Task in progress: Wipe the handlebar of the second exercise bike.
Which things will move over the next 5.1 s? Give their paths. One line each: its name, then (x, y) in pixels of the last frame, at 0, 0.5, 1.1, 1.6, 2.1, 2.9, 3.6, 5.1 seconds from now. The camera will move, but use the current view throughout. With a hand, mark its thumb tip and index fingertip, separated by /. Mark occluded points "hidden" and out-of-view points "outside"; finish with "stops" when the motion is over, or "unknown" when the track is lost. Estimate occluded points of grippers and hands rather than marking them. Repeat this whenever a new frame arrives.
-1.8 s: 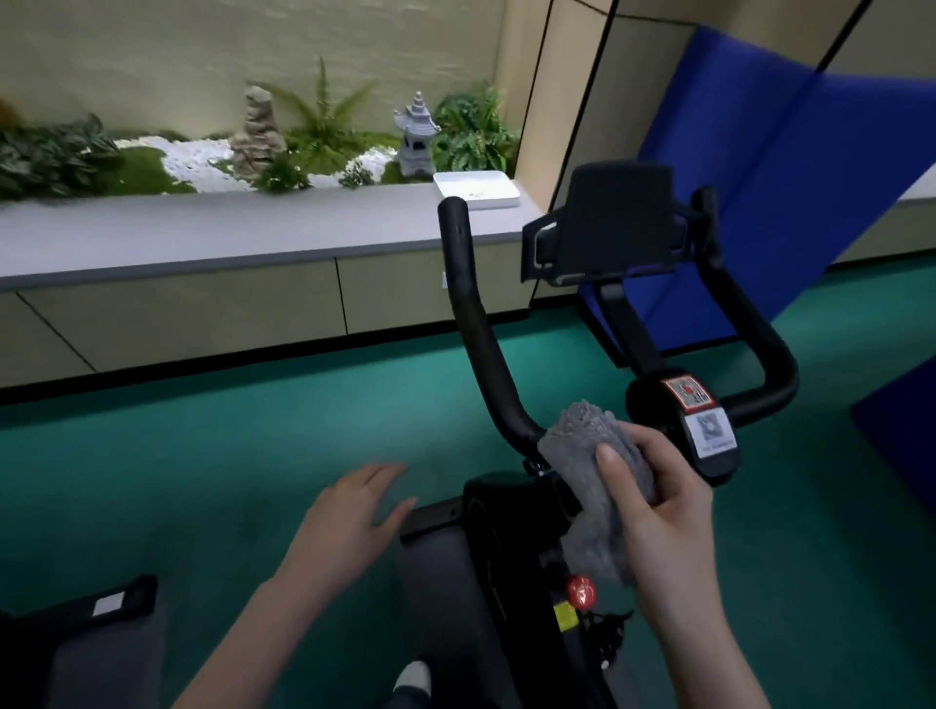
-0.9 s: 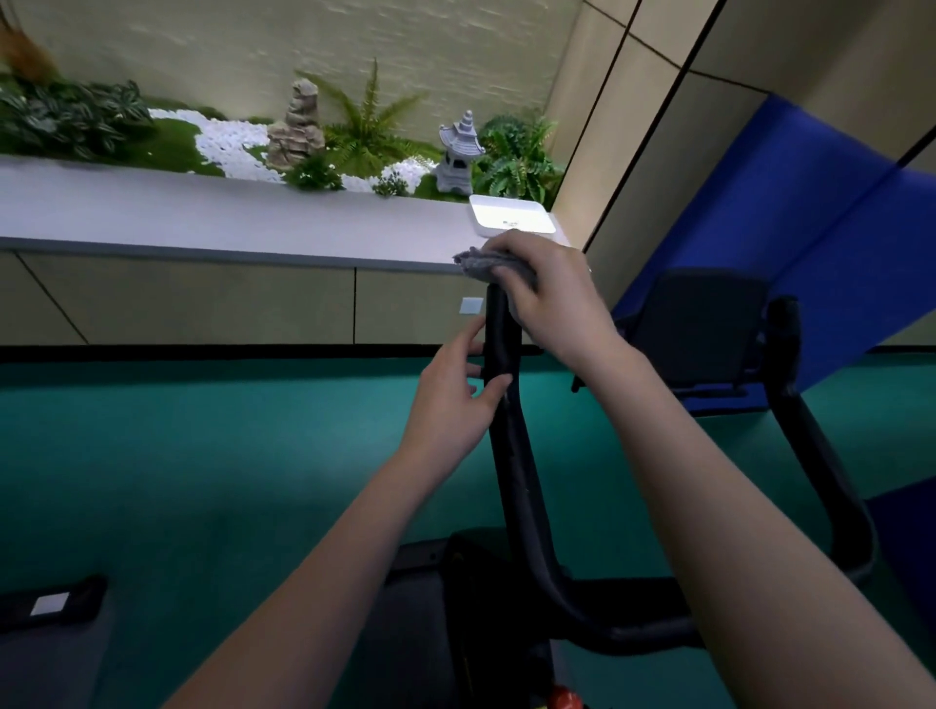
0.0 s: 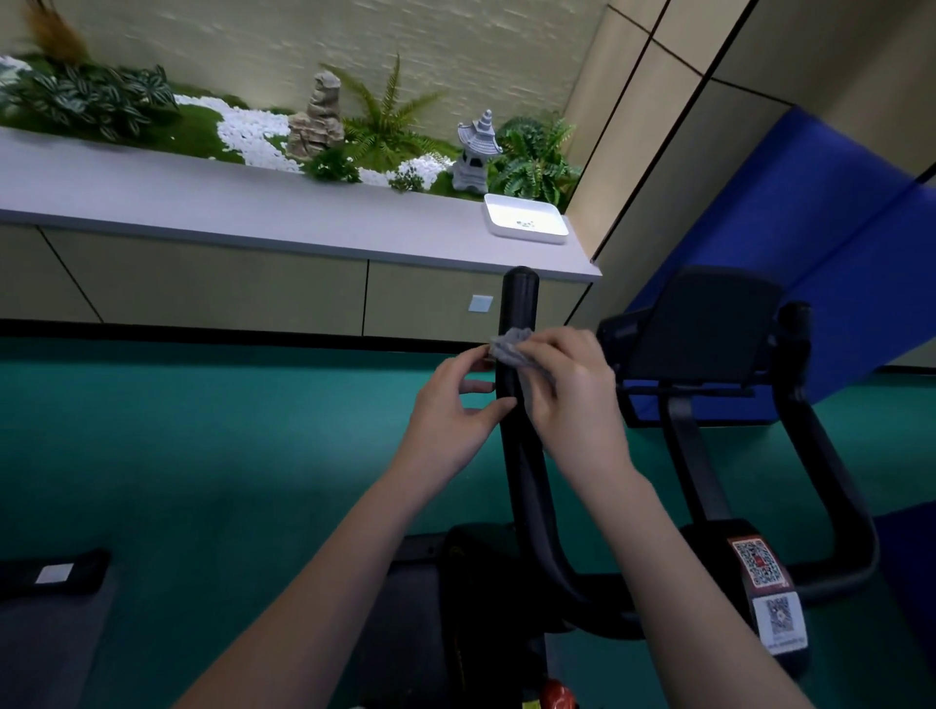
gray cleaning cloth: (518, 355) (474, 331) (491, 348) (541, 275) (534, 344) (546, 394) (524, 430) (564, 466)
left hand: (514, 397)/(492, 346) (494, 400)/(477, 358) (486, 394)/(475, 364) (505, 362)/(495, 319) (509, 352)/(502, 304) (508, 359)/(535, 327) (506, 368)/(535, 331) (506, 367)/(538, 330)
right hand: (532, 367)/(523, 350) (486, 324)/(485, 328) (489, 343)/(468, 328) (557, 270)/(541, 264) (540, 321)/(518, 313) (544, 399)/(531, 370) (531, 439)/(497, 426) (540, 445)/(522, 432)

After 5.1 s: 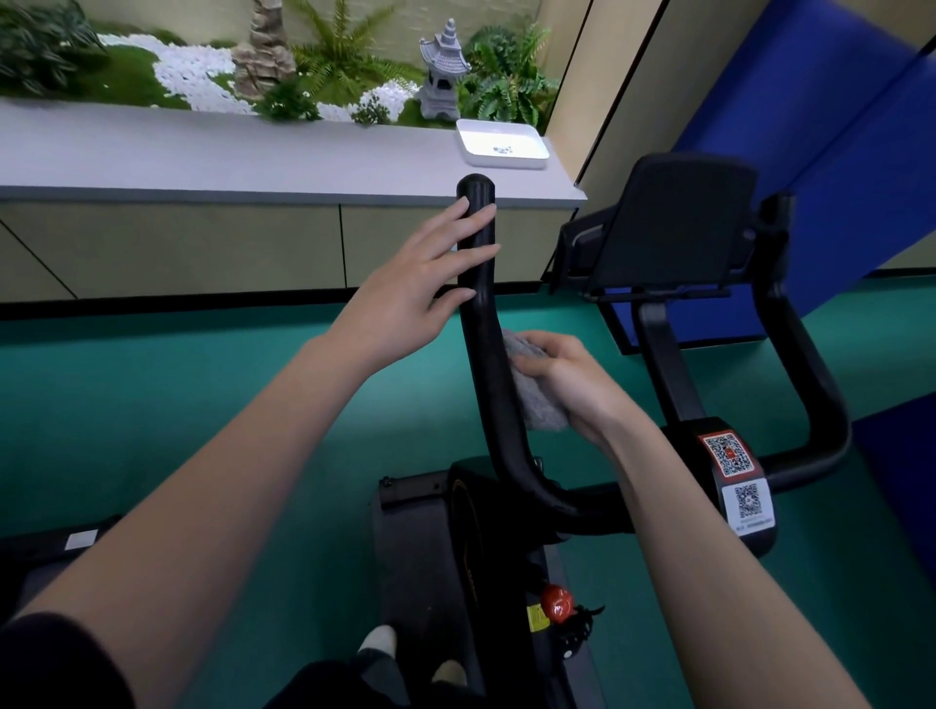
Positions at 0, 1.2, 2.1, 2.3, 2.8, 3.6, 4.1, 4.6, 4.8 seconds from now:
gray cleaning cloth: (535, 383) (593, 495) (681, 485) (641, 521) (651, 568) (644, 565) (536, 555) (593, 536) (519, 494)
left hand: (467, 287)/(496, 244) (501, 377)/(503, 351) (501, 376)/(509, 351) (500, 377)/(508, 351) (503, 378)/(510, 351) (502, 378)/(500, 349) (503, 379)/(500, 351) (500, 379)/(498, 350) (496, 383)/(499, 349)
right hand: (510, 365)/(491, 353) (589, 493)/(556, 493) (694, 505)/(668, 463) (646, 539)/(625, 500) (655, 568)/(654, 536) (655, 574)/(661, 564) (573, 553)/(569, 552) (584, 528)/(609, 511) (507, 496)/(534, 474)

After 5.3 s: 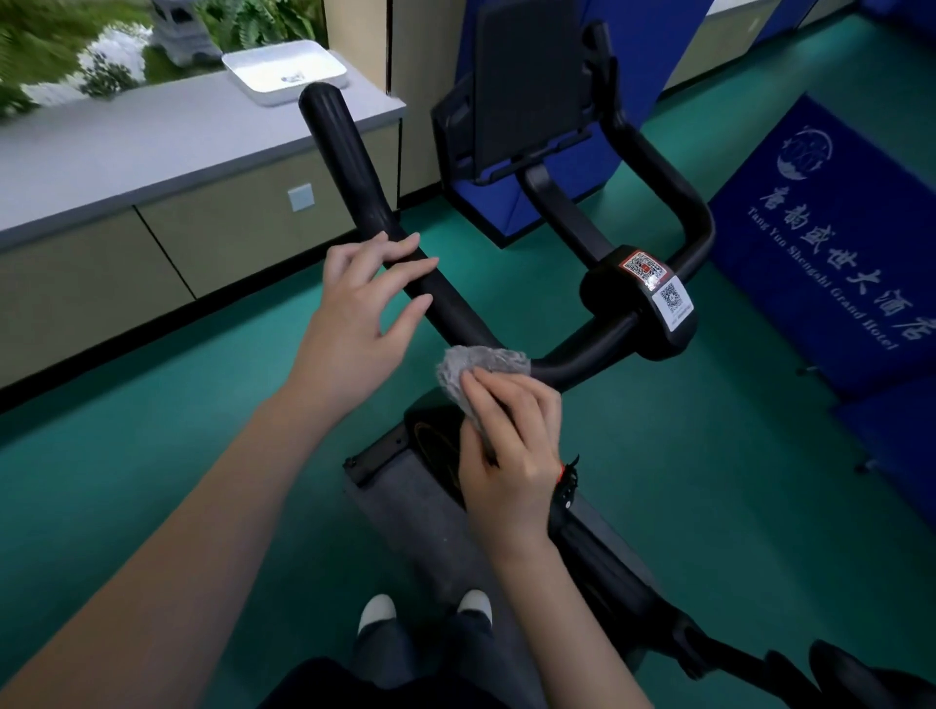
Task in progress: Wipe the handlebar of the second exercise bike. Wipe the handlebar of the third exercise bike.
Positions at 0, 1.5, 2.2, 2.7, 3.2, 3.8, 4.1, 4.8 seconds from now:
gray cleaning cloth: (475, 374) (562, 423) (568, 312) (474, 284) (558, 337) (612, 345) (540, 374) outside
left hand: (424, 296)/(430, 260) (430, 297)/(433, 258) (433, 296)/(433, 259) (433, 298)/(431, 263) (435, 298)/(430, 259) (452, 309)/(441, 267) (422, 363)/(402, 315) outside
right hand: (484, 398)/(478, 373) (579, 395)/(574, 392) (572, 314)/(561, 307) (467, 272)/(456, 265) (561, 326)/(547, 326) (617, 327)/(604, 310) (539, 355)/(530, 347) outside

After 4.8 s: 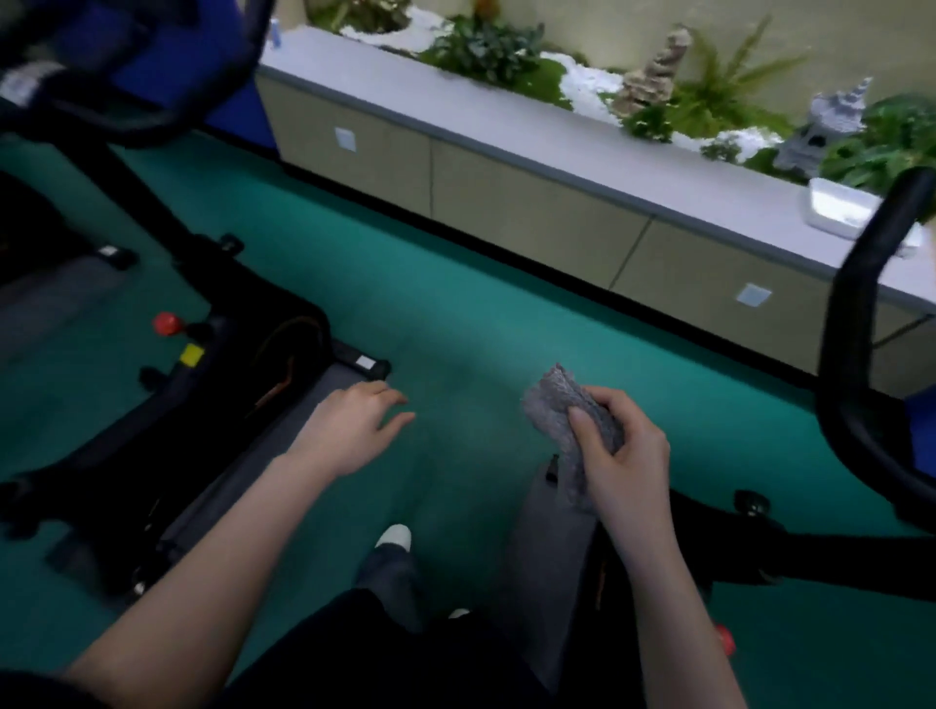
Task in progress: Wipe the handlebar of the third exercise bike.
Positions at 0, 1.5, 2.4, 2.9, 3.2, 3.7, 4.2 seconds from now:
gray cleaning cloth: (567, 427) (230, 228) (93, 57) (62, 84) (90, 98) (63, 91) (61, 109)
left hand: (412, 413)/(402, 401) (107, 259)/(108, 249) (30, 90)/(25, 72) (44, 88)/(41, 63) stops
right hand: (571, 412)/(566, 401) (237, 222)/(216, 209) (103, 51)/(71, 27) (60, 86)/(59, 77) (93, 103)/(90, 91) (65, 102)/(62, 83) (63, 115)/(65, 95)

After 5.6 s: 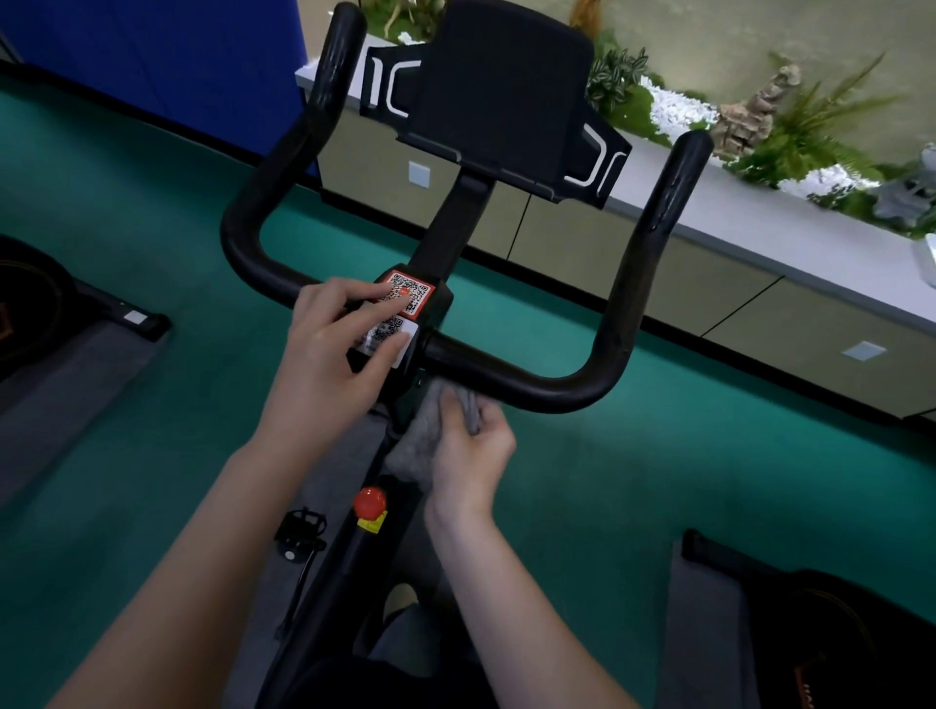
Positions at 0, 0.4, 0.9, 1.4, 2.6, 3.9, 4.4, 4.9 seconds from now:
gray cleaning cloth: (436, 428) (447, 437) (598, 401) (620, 362) (649, 314) (624, 252) (649, 264) (669, 276)
left hand: (399, 331)/(402, 291) (400, 331)/(403, 291) (439, 345)/(426, 295) (444, 347)/(430, 299) (625, 382)/(600, 336) (623, 389)/(593, 368) (626, 374)/(599, 359) (651, 317)/(627, 279)
right hand: (443, 393)/(441, 390) (464, 399)/(465, 394) (589, 404)/(598, 382) (620, 382)/(618, 350) (655, 320)/(647, 294) (636, 252)/(616, 243) (654, 276)/(641, 251) (671, 277)/(671, 255)

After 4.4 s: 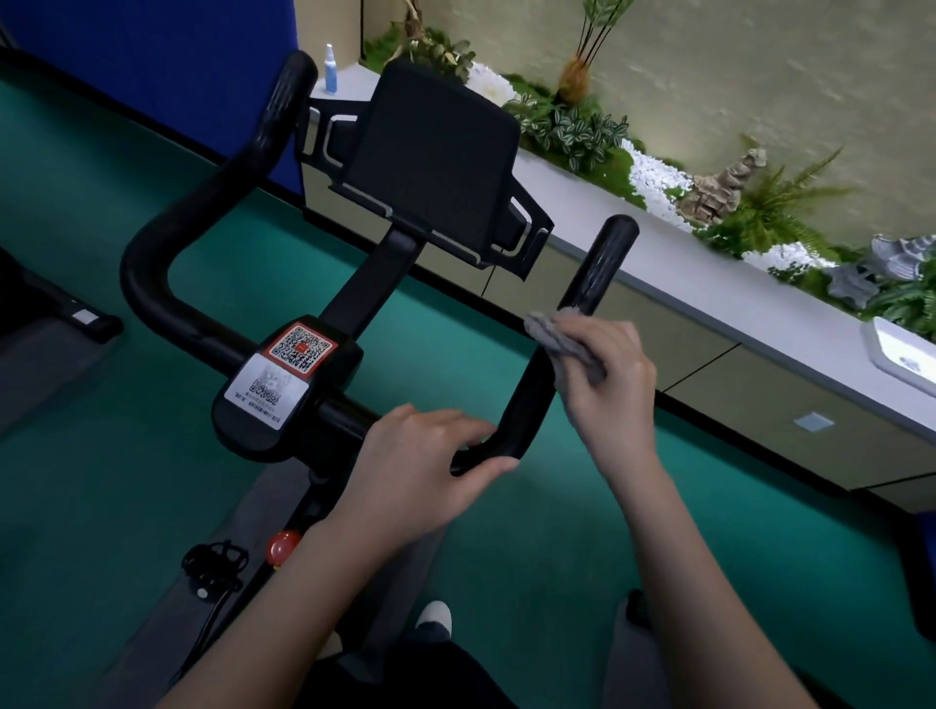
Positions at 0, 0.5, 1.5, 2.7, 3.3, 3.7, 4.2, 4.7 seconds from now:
gray cleaning cloth: (562, 342) (584, 354) (625, 295) (634, 242) (594, 219) (570, 253) (546, 298) (647, 246)
left hand: (518, 458)/(499, 436) (554, 398)/(540, 355) (568, 368)/(556, 321) (570, 367)/(554, 320) (570, 368)/(556, 323) (569, 369)/(556, 323) (570, 374)/(546, 337) (573, 372)/(550, 334)
right hand: (566, 354)/(554, 329) (587, 355)/(587, 334) (630, 281)/(643, 266) (634, 234)/(642, 214) (596, 225)/(583, 226) (574, 257)/(551, 253) (557, 291)/(534, 294) (633, 233)/(627, 212)

